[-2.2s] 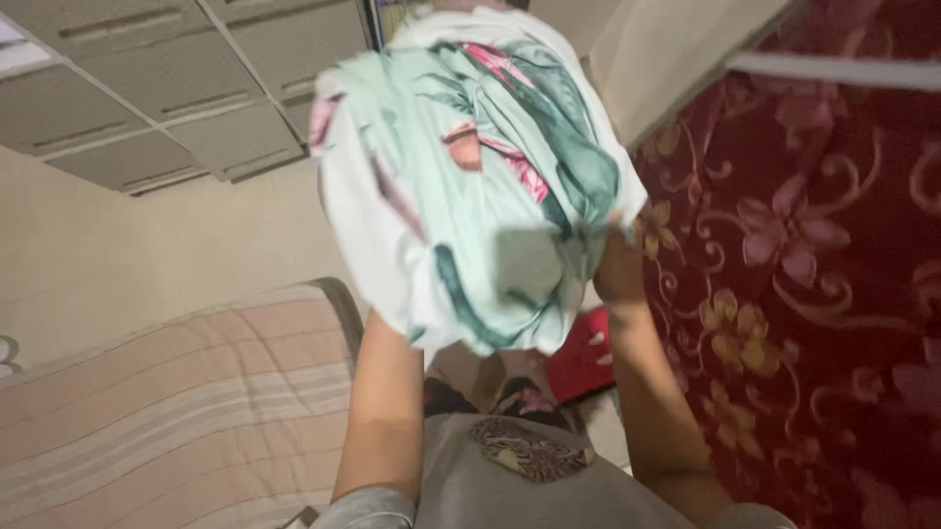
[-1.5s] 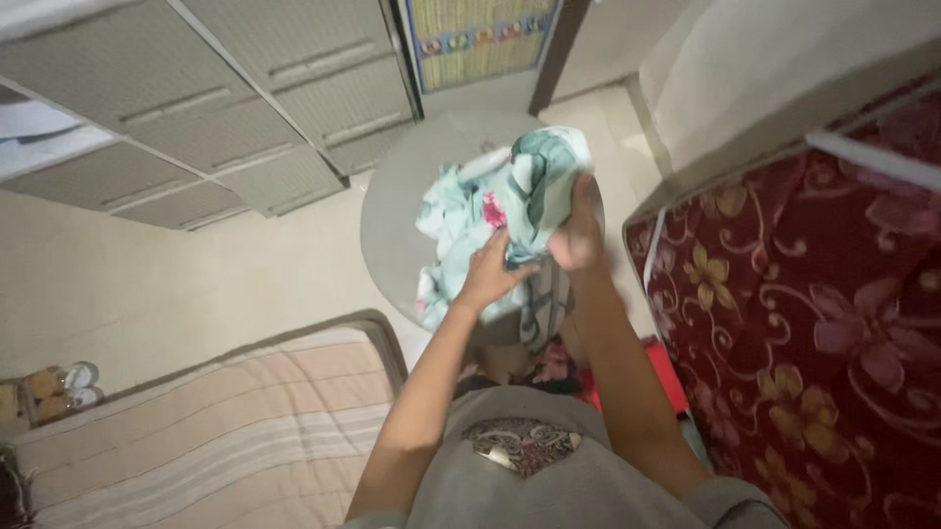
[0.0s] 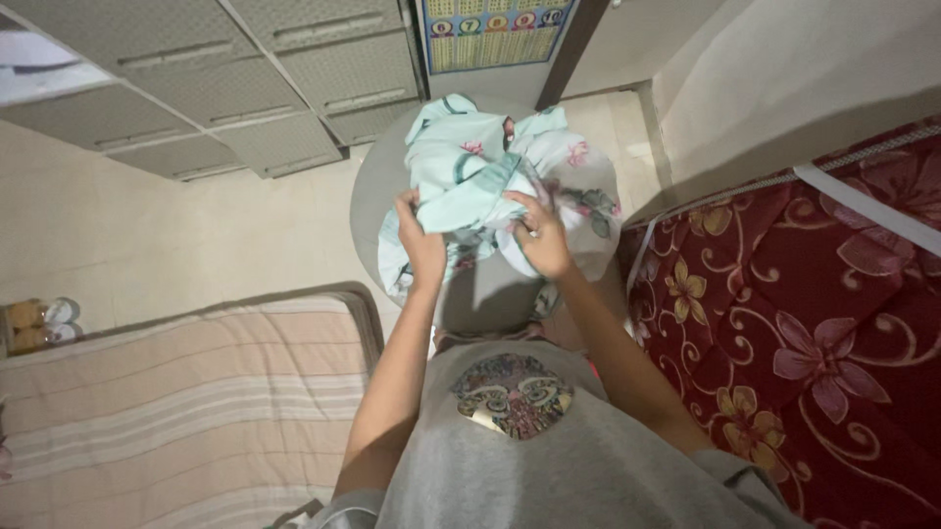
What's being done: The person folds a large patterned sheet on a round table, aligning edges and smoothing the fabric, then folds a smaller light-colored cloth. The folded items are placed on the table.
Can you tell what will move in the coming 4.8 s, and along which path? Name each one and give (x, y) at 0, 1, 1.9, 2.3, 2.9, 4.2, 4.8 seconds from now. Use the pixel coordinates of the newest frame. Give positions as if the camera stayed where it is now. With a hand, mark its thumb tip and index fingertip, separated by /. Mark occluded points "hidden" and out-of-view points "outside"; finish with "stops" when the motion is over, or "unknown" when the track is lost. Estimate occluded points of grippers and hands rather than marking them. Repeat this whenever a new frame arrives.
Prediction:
mint green floral sheet: (497, 184) (497, 192) (495, 199) (495, 156) (508, 196) (482, 203) (504, 151)
left hand: (434, 217)/(423, 193) (465, 225)/(451, 219) (440, 218)/(422, 183) (365, 158)/(361, 141) (454, 176)/(436, 164) (462, 188)/(460, 163) (361, 131)/(338, 106)
right hand: (518, 226)/(515, 194) (491, 253)/(479, 226) (555, 172)/(554, 164) unknown

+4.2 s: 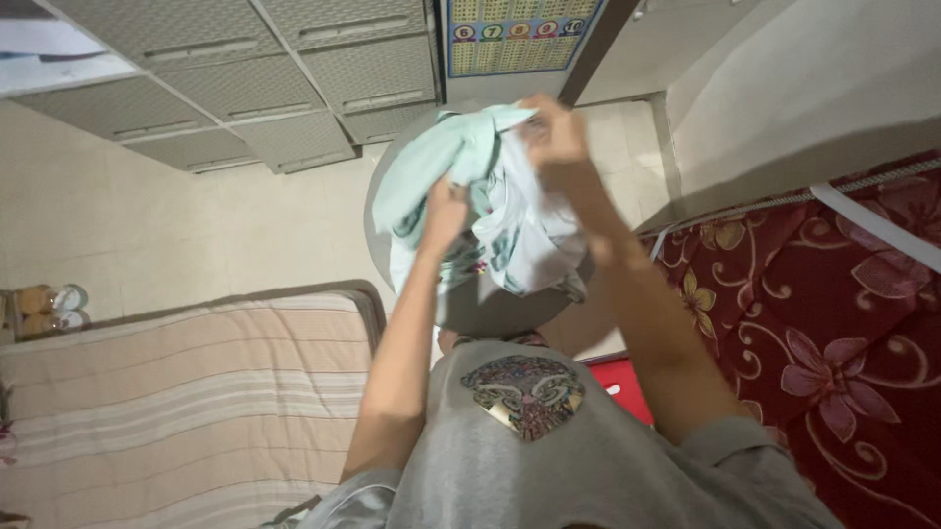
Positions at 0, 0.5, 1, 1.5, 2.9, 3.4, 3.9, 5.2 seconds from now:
mint green floral sheet: (482, 191) (504, 137) (518, 165) (458, 188) (430, 185) (446, 200) (474, 237) (443, 216)
left hand: (462, 177)/(459, 151) (358, 119)/(335, 94) (339, 130)/(360, 137) (376, 135)/(412, 104) (311, 129)/(378, 100) (358, 135)/(329, 133) (477, 201)/(479, 150) (318, 123)/(302, 125)

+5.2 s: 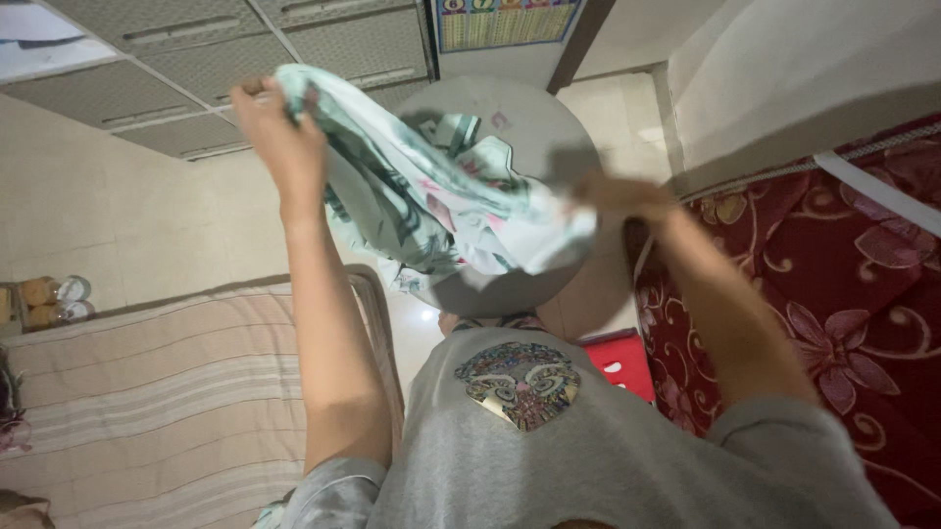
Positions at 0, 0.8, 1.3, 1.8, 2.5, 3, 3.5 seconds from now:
mint green floral sheet: (438, 194) (458, 202) (450, 202) (556, 187) (519, 165) (469, 196) (473, 197)
left hand: (307, 97)/(291, 99) (493, 181)/(488, 177) (483, 170)/(473, 158) (423, 290)/(424, 264) (304, 196)/(256, 148) (517, 158)/(508, 86) (433, 145)/(427, 136)
right hand: (565, 209)/(560, 191) (504, 160)/(490, 113) (531, 186)/(513, 187) (806, 112)/(793, 107) (842, 52)/(838, 40) (524, 135)/(517, 125) (492, 171)/(488, 164)

